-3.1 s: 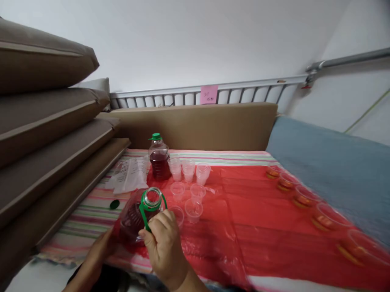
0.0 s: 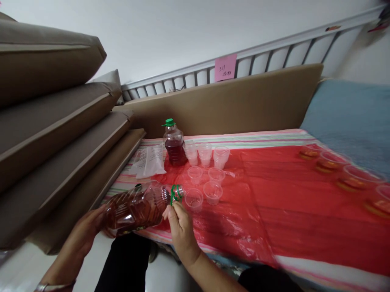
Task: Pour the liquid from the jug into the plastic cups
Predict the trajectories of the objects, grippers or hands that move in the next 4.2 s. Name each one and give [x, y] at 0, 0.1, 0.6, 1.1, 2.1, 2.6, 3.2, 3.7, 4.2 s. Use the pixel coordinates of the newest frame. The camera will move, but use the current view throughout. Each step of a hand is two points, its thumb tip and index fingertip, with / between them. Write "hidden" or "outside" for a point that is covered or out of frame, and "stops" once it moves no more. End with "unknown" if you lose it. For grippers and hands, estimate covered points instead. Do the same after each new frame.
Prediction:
open plastic jug with green handle: [139, 208] [139, 207] [138, 209] [138, 209] [139, 207] [139, 209] [149, 194] [161, 195] [156, 202]
right hand: [171, 206]/[166, 220] [171, 206]/[166, 219] [173, 206]/[168, 220] [176, 206]/[170, 219] [177, 204]/[171, 218] [177, 204]/[170, 218] [167, 197]/[159, 201] [169, 200]/[161, 200] [158, 208]/[150, 202]

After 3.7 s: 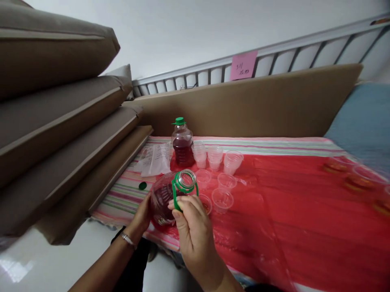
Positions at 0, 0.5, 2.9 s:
open plastic jug with green handle: [167, 199] [163, 208] [164, 192]
clear plastic cup: [205, 205] [205, 205] [274, 162]
left hand: [157, 191]/[159, 192] [169, 209]/[163, 173] [164, 195]/[155, 169]
right hand: [178, 208]/[169, 208] [165, 217]/[157, 208] [262, 164]/[257, 162]

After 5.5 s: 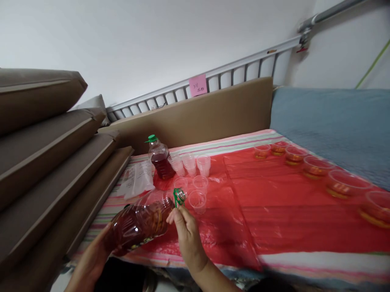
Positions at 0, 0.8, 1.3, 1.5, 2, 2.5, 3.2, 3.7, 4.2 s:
open plastic jug with green handle: [143, 221] [144, 219] [144, 218] [144, 217] [143, 217] [143, 217] [143, 218] [148, 215] [147, 212]
right hand: [177, 208]/[171, 224] [182, 205]/[177, 221] [183, 204]/[177, 219] [183, 204]/[178, 218] [183, 203]/[178, 218] [184, 203]/[178, 218] [184, 202]/[179, 218] [179, 202]/[172, 214] [157, 219]/[151, 227]

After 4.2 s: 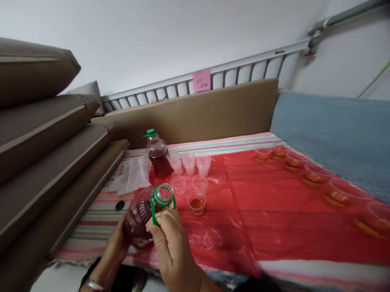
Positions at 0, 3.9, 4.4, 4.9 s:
open plastic jug with green handle: [144, 216] hidden hidden [127, 221]
right hand: [155, 225]/[147, 234] [225, 172]/[227, 172] [226, 169]/[226, 169] [238, 198]/[244, 192]

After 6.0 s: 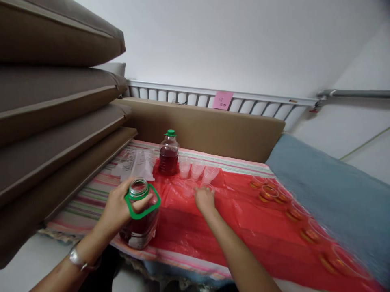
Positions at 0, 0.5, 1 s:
open plastic jug with green handle: [140, 217] [135, 221] [133, 223]
clear plastic cup: [207, 191] [206, 207] [203, 213]
right hand: [198, 191]/[196, 189] [200, 206]/[198, 207] [212, 216]/[204, 198]

